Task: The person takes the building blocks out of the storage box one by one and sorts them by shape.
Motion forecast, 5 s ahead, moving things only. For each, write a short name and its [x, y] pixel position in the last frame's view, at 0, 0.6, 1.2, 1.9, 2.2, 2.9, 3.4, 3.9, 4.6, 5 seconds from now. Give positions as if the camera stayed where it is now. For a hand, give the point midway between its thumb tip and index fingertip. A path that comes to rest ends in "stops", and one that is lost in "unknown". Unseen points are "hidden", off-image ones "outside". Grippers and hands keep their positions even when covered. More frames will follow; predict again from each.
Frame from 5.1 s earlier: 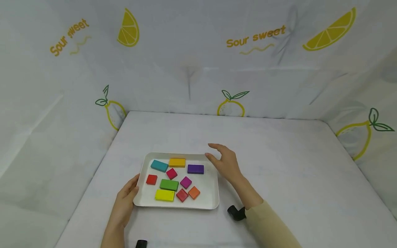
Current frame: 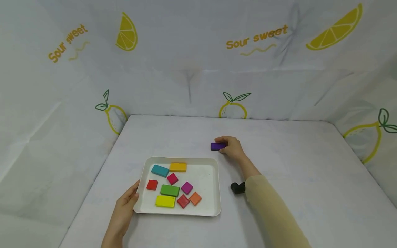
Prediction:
right hand: [223, 146] [223, 144] [203, 145] [176, 180] [175, 186] [173, 189] stops

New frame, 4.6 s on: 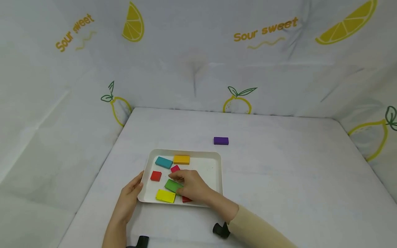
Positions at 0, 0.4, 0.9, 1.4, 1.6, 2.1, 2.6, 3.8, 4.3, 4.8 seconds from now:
green rectangular block: [174, 186] [173, 186] [173, 187] [187, 166] [204, 153] [238, 141] stops
right hand: [176, 185] [177, 184] [177, 187] [191, 166] [209, 153] [243, 139] [245, 141] [233, 136] [191, 160] [166, 193]

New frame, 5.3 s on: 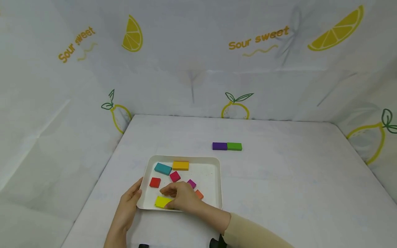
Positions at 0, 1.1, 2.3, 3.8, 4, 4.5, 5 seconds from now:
bright yellow rectangular block: [164, 203] [165, 200] [211, 153] [250, 148] stops
right hand: [165, 200] [168, 199] [218, 154] [257, 147] [256, 147] [255, 147] [241, 136]

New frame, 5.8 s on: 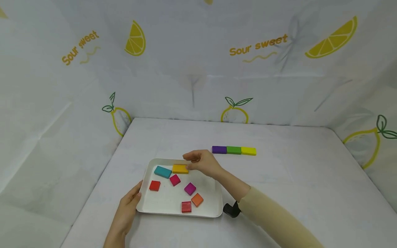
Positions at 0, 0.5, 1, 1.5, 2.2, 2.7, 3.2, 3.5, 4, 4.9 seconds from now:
teal rectangular block: [163, 172] [163, 172] [163, 172] [163, 172] [161, 171] [161, 172] [163, 159] [190, 143] [230, 135] [267, 150]
right hand: [189, 163] [185, 166] [173, 163] [163, 168] [164, 171] [164, 171] [166, 159] [193, 143] [234, 134] [271, 150]

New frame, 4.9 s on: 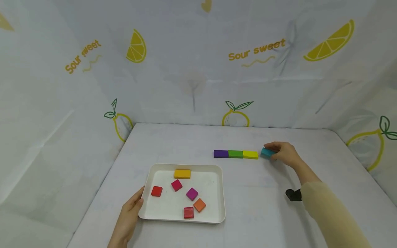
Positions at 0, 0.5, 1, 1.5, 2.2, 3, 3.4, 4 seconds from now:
right hand: [272, 153] [271, 156] [270, 156] [269, 156] [268, 155] [260, 143] [222, 145] [182, 162]

